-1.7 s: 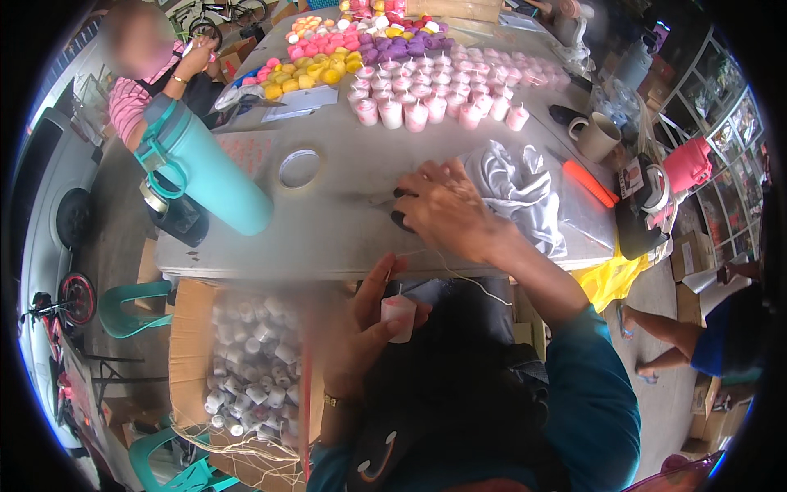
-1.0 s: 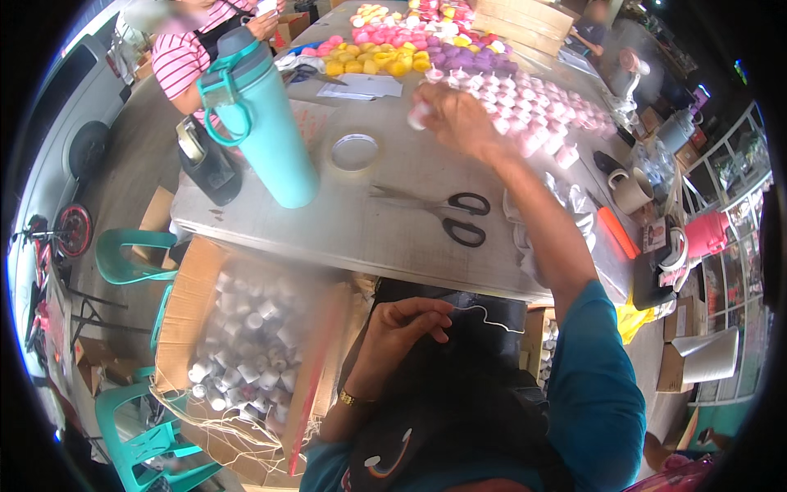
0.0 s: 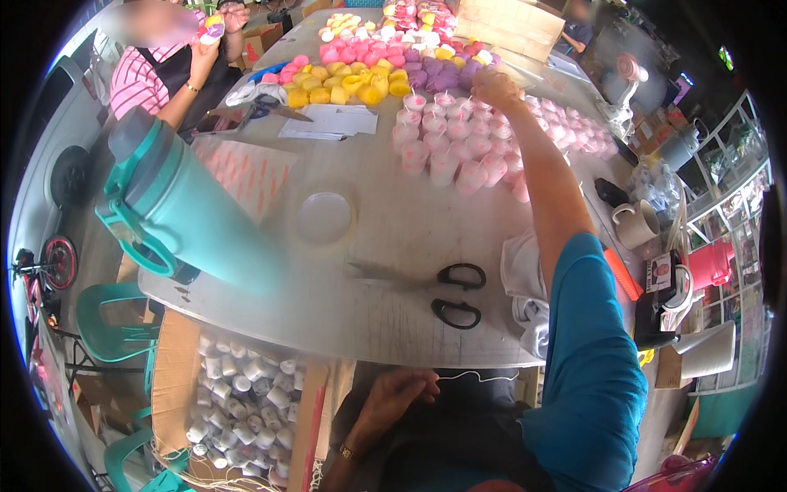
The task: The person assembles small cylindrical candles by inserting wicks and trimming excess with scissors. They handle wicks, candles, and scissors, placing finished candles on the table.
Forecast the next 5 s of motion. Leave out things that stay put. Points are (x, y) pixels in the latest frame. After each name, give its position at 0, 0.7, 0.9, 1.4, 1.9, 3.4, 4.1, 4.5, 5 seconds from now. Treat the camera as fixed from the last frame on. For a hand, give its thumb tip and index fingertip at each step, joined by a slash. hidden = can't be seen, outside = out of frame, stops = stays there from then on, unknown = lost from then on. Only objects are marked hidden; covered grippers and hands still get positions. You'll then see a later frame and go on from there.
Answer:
white wick string: (475, 375) (415, 401) (394, 409) (430, 387) (409, 400) (461, 418) hidden hidden (568, 330)
crumpled white cloth: (524, 289) (524, 289) (524, 289) (524, 289) (524, 289) (524, 289) (519, 299) (588, 286) (555, 275)
left hand: (423, 382)/(434, 381) (398, 400)/(393, 395) (360, 406)/(356, 402) (275, 400)/(265, 390) (286, 387)/(279, 385) (296, 416)/(339, 399) (508, 317)/(515, 291) (512, 296)/(511, 271) (508, 334)/(499, 300)
right hand: (474, 88)/(476, 75) (421, 406)/(402, 390) (411, 402)/(406, 398) (439, 390)/(437, 390) (422, 402)/(419, 401) (463, 386)/(459, 381) (551, 309)/(577, 280) (558, 274)/(583, 250) (558, 340)/(581, 314)

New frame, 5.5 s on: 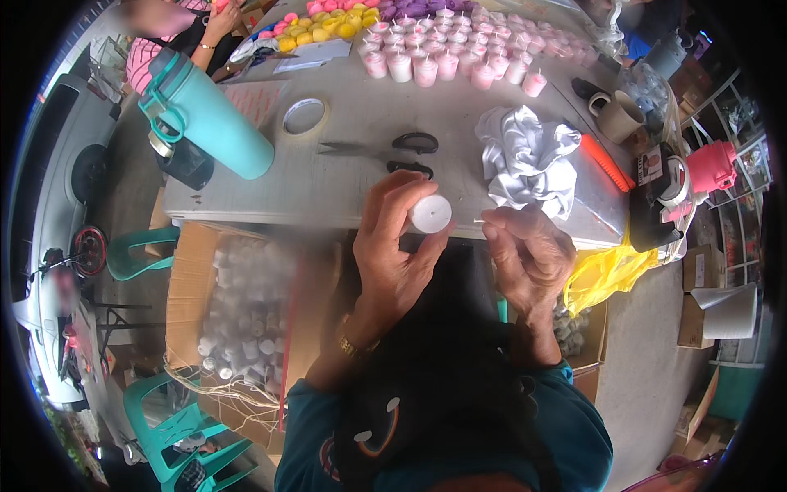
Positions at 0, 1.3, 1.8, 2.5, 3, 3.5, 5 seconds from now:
pink and white candle: (430, 214) (415, 218) (413, 215) (417, 213) (413, 215) (401, 214) (439, 240)
white wick string: (480, 221) (440, 233) (438, 231) (438, 227) (437, 229) (432, 227) hidden
left hand: (447, 224)/(432, 185) (376, 206)/(421, 190) (382, 204)/(415, 184) (384, 204)/(419, 186) (383, 206)/(414, 185) (392, 216)/(398, 178) (459, 255)/(428, 215)
right hand: (486, 225)/(489, 212) (452, 239)/(455, 234) (450, 241)/(452, 237) (450, 235)/(453, 230) (446, 238)/(449, 230) (447, 238)/(439, 227) (451, 243)/(460, 227)

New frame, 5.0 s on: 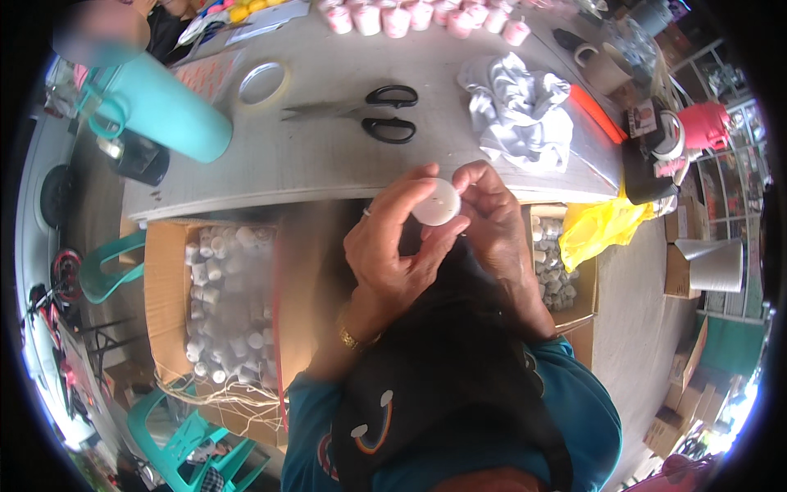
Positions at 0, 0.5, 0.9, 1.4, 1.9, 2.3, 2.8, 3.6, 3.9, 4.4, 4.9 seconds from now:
pink and white candle: (435, 203) (415, 196) (396, 197) (451, 181) (454, 164) (460, 179) (463, 184) (430, 167) (455, 177) (432, 175) (435, 183)
white wick string: hidden hidden (459, 213) (477, 209) (500, 204) hidden hidden (478, 196) (481, 194) (479, 210) (475, 221)
small metal blade: hidden hidden hidden hidden (587, 72) (498, 190) (485, 196) (507, 178) (477, 181) (479, 191) (474, 191)
left hand: (457, 218)/(421, 176) (434, 208)/(398, 164) (399, 201)/(377, 165) (453, 186)/(451, 144) (474, 191)/(444, 121) (466, 190)/(456, 138) (459, 191)/(462, 146) (459, 189)/(423, 131) (447, 173)/(449, 138) (455, 194)/(420, 131) (462, 206)/(427, 137)
right hand: (445, 205)/(453, 186) (426, 194)/(435, 183) (486, 133)/(491, 130) (576, 81)/(578, 75) (584, 96)/(593, 84) (495, 211)/(509, 181) (477, 218)/(493, 187) (488, 194)/(489, 160) (488, 193)/(474, 157) (517, 191)/(484, 177) (495, 197)/(480, 176)

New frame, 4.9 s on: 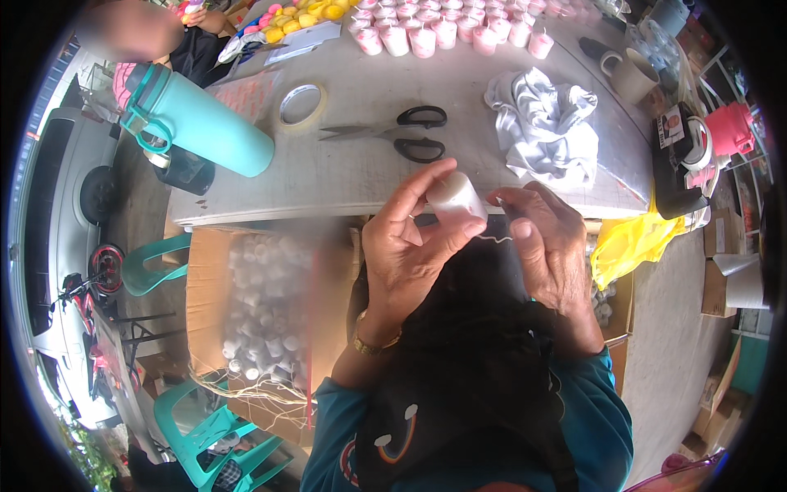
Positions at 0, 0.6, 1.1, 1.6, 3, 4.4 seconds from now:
pink and white candle: (456, 202) (458, 209) (453, 201) (450, 200) (445, 205) (424, 209)
white wick string: (494, 239) hidden hidden hidden (488, 252) (443, 247)
left hand: (482, 224)/(449, 158) (479, 236)/(459, 168) (467, 222)/(449, 163) (464, 219)/(445, 161) (429, 194)/(444, 160) (393, 195)/(419, 151)
right hand: (512, 215)/(501, 194) (485, 239)/(493, 192) (476, 232)/(489, 191) (476, 234)/(491, 192) (587, 84)/(592, 70) (451, 260)/(452, 247)

